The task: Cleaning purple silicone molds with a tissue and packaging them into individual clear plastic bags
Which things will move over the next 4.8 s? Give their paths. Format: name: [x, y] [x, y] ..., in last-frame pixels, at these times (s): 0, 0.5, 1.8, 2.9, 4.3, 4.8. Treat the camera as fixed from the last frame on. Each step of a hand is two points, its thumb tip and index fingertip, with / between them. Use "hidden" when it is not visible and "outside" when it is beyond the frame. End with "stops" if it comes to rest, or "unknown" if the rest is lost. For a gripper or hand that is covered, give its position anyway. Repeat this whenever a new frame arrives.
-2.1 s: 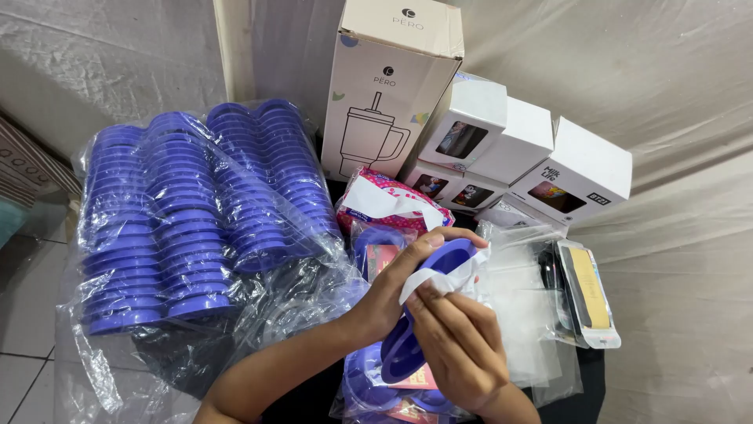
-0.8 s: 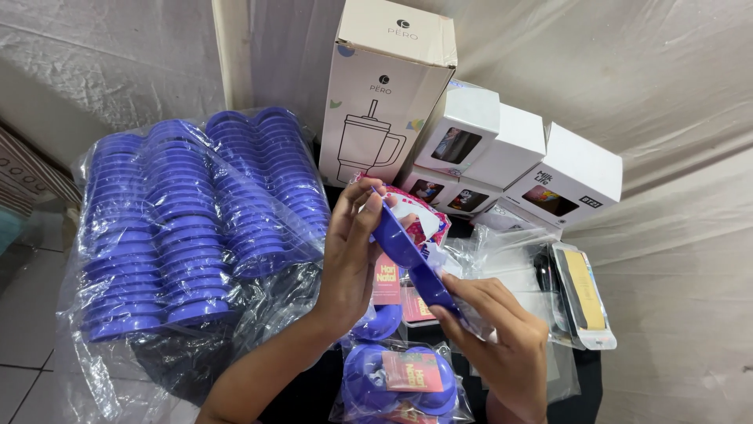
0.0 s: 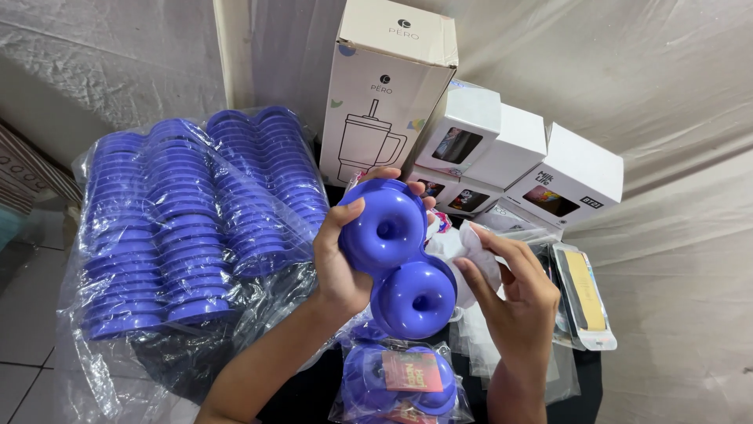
purple double donut mold: [398, 259] [401, 269] [403, 277] [390, 252] [363, 288] [361, 290]
white tissue: [468, 259] [439, 284] [453, 291] [433, 284] [385, 285] [382, 294]
left hand: [361, 204]/[395, 179] [371, 199]/[415, 189] [376, 203]/[418, 197] [342, 201]/[383, 181] [339, 233]/[363, 235] [339, 238]/[357, 240]
right hand: [459, 265]/[476, 233] [434, 290]/[420, 279] [438, 298]/[437, 289] [423, 307]/[415, 292] [379, 306]/[376, 297] [375, 316]/[368, 303]

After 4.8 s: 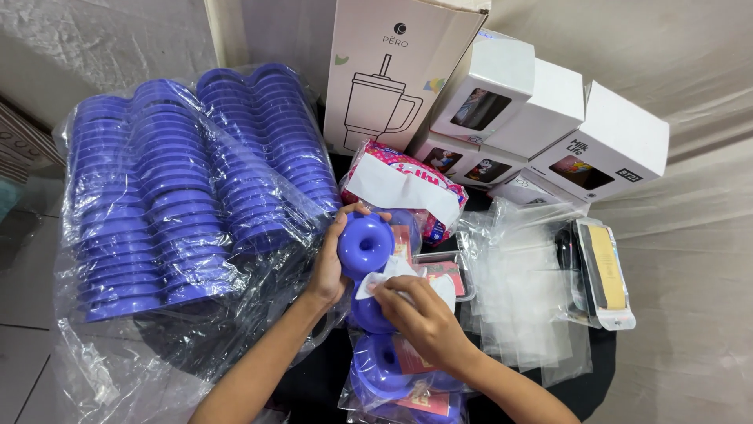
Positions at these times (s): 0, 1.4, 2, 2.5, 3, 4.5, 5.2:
purple double donut mold: [368, 271] [378, 270] [378, 268] [378, 267] [378, 269] [380, 264] [387, 267]
white tissue: [391, 278] [405, 271] [404, 269] [404, 268] [408, 281] [409, 280] [418, 259]
left hand: [344, 215]/[364, 217] [383, 240]/[379, 217] [393, 253]/[379, 216] [393, 252]/[379, 217] [392, 251]/[378, 218] [388, 257]/[378, 217] [389, 257]/[378, 217]
right hand: [383, 301]/[376, 288] [402, 292]/[392, 273] [398, 291]/[390, 273] [402, 295]/[390, 274] [395, 317]/[382, 299] [402, 320]/[387, 299] [422, 285]/[409, 266]

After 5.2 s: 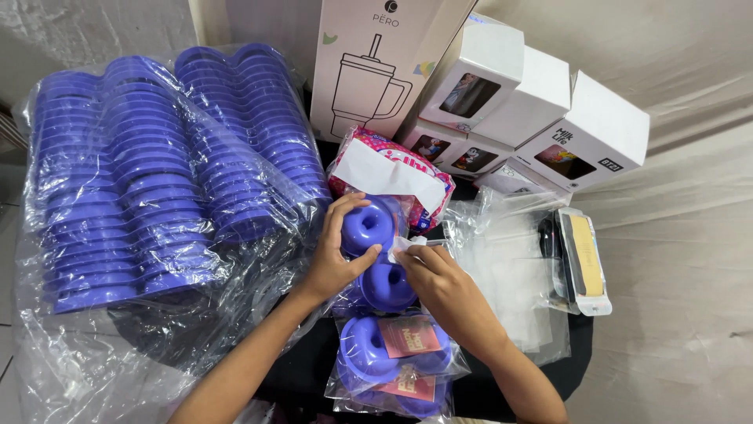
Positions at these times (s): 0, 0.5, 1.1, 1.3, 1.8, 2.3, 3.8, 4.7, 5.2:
purple double donut mold: [376, 256] [379, 256] [391, 248] [389, 245] [382, 249] [376, 251] [380, 258] [377, 255] [373, 250]
white tissue: [407, 247] [411, 252] [452, 276] [447, 248] [433, 248] [428, 257] [384, 248] [381, 246] [377, 242]
bagged purple mold with pink card: [395, 344] [395, 344] [395, 344] [395, 344] [395, 344] [395, 344] [395, 344] [405, 344] [488, 312]
left hand: [378, 245]/[367, 204] [380, 246]/[367, 204] [387, 264]/[350, 197] [380, 289]/[355, 193] [344, 235]/[360, 200] [346, 232]/[369, 204] [347, 223]/[346, 215] [340, 221]/[342, 211] [336, 226]/[337, 211]
right hand: [411, 273]/[398, 254] [419, 280]/[404, 261] [412, 283]/[422, 254] [415, 278]/[424, 269] [410, 283]/[408, 271] [417, 259]/[407, 245] [426, 369]/[428, 305] [419, 376]/[414, 314] [500, 335]/[496, 284]

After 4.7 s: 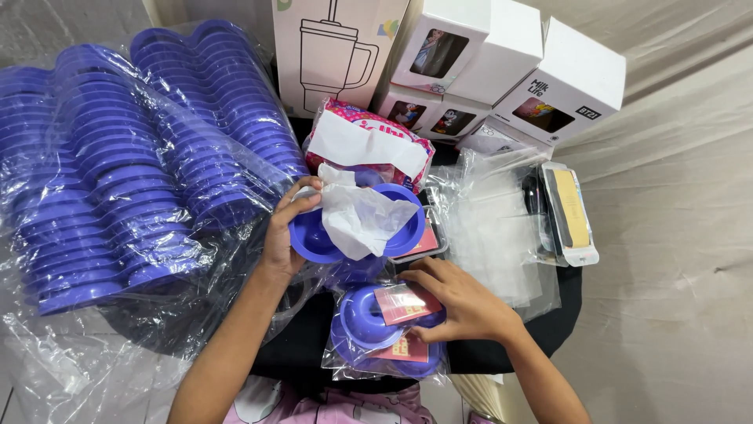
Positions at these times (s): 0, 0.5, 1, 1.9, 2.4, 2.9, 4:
bagged purple mold with pink card: [392, 310] [467, 270] [503, 174] [445, 182] [440, 185] stops
bagged purple mold with pink card: [386, 349] [386, 349] [386, 349] [386, 349] [386, 349] [382, 332] [461, 174]
right hand: [409, 339]/[400, 281] [484, 292]/[478, 243] [499, 192]/[507, 175] [426, 173]/[472, 178] [416, 270]/[425, 266] [394, 354]/[391, 303] [445, 200]/[485, 169]

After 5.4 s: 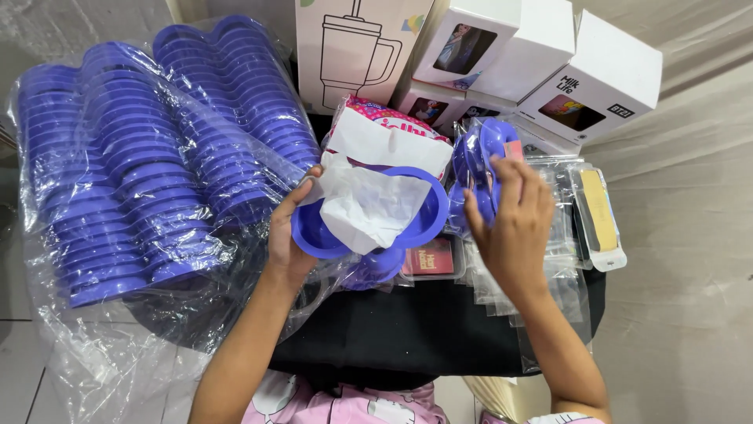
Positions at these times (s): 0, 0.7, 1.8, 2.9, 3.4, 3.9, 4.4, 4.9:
purple double donut mold: [369, 218] [361, 207] [353, 202] [414, 320] [393, 348] [378, 344] [382, 324] [381, 322]
white tissue: [367, 205] [355, 197] [339, 194] [427, 303] [385, 334] [375, 332] [428, 327] [374, 323]
left hand: [311, 182]/[318, 172] [297, 178]/[303, 164] [284, 178]/[290, 161] [404, 266]/[418, 266] [348, 325]/[371, 317] [368, 389]/[361, 295] [365, 363]/[352, 295] [365, 365]/[346, 292]
right hand: [464, 191]/[491, 162] [376, 280]/[359, 260] [370, 281]/[354, 246] [469, 330]/[454, 289] [410, 346]/[406, 308] [387, 332]/[383, 327] [448, 339]/[425, 328] [372, 327]/[366, 316]

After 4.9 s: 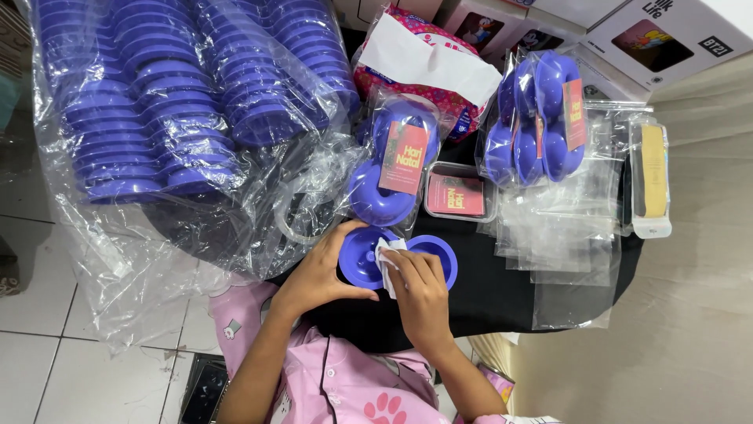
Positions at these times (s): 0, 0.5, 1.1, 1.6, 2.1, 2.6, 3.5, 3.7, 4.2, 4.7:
white tissue: [391, 259] [376, 259] [391, 241] [376, 253] [376, 253] [376, 253] [378, 264] [376, 260] [378, 258] [376, 267]
left hand: [377, 300]/[365, 226] [361, 276]/[366, 225] [382, 296]/[370, 225] [384, 305]/[362, 219] [381, 310]/[353, 216] [381, 307]/[365, 218] [381, 303]/[386, 250] stops
right hand: [388, 264]/[383, 251] [369, 280]/[350, 281] [385, 263]/[371, 250] [419, 241]/[422, 219] [396, 223]/[410, 200] [378, 201]/[427, 174] [416, 208]/[406, 177] [394, 197]/[402, 176] [394, 183]/[398, 156] [416, 202]/[412, 189]

